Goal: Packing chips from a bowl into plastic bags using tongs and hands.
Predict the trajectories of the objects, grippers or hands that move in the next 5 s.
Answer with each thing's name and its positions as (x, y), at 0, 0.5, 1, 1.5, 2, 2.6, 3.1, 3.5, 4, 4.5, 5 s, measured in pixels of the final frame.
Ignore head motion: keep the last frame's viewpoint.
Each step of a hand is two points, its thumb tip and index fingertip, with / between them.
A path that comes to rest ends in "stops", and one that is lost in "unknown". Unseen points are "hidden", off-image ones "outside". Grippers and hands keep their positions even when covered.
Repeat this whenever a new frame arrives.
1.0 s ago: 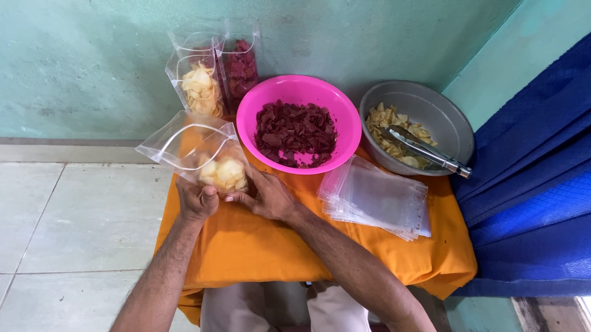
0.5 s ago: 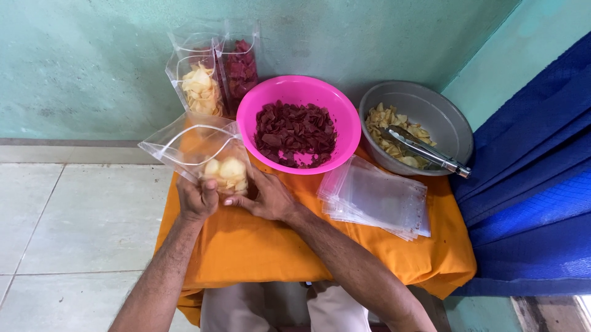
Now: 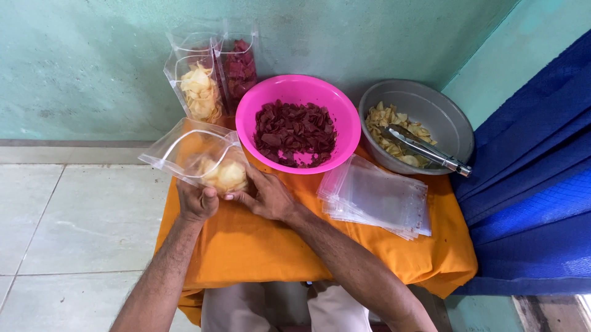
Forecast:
clear plastic bag partly filled with yellow chips: (204, 160) (204, 158) (205, 163) (211, 148) (207, 149) (207, 152) (208, 153) (210, 151) (208, 156) (210, 152) (217, 139)
left hand: (210, 197)/(214, 163) (214, 187)/(209, 156) (211, 194)/(214, 165) (214, 189)/(217, 169) (207, 181)/(216, 161) (218, 191)/(221, 168) (217, 190)/(214, 163) (220, 191)/(223, 167) (212, 189)/(219, 163) (223, 190)/(220, 161) (248, 192)/(229, 166)
right hand: (230, 198)/(239, 169) (226, 207)/(237, 163) (226, 205)/(236, 165) (229, 200)/(238, 167) (227, 201)/(235, 160) (232, 201)/(239, 166) (229, 207)/(237, 156) (234, 196)/(240, 159) (227, 202)/(235, 162) (232, 196)/(240, 159) (250, 178)/(248, 149)

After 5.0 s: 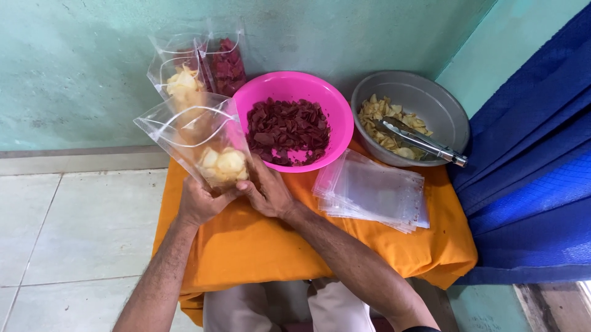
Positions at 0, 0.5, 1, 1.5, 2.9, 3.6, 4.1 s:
clear plastic bag partly filled with yellow chips: (205, 141) (231, 136) (249, 160) (247, 159) (247, 154) (244, 156) (215, 123)
left hand: (241, 192)/(220, 167) (225, 178)/(213, 155) (232, 196)/(226, 156) (223, 187)/(224, 145) (215, 181)/(221, 145) (199, 165)/(214, 143) (186, 164)/(200, 129)
right hand: (239, 179)/(236, 150) (226, 185)/(232, 143) (217, 201)/(220, 172) (215, 200)/(216, 168) (227, 181)/(225, 147) (206, 202)/(212, 154) (295, 187)/(282, 168)

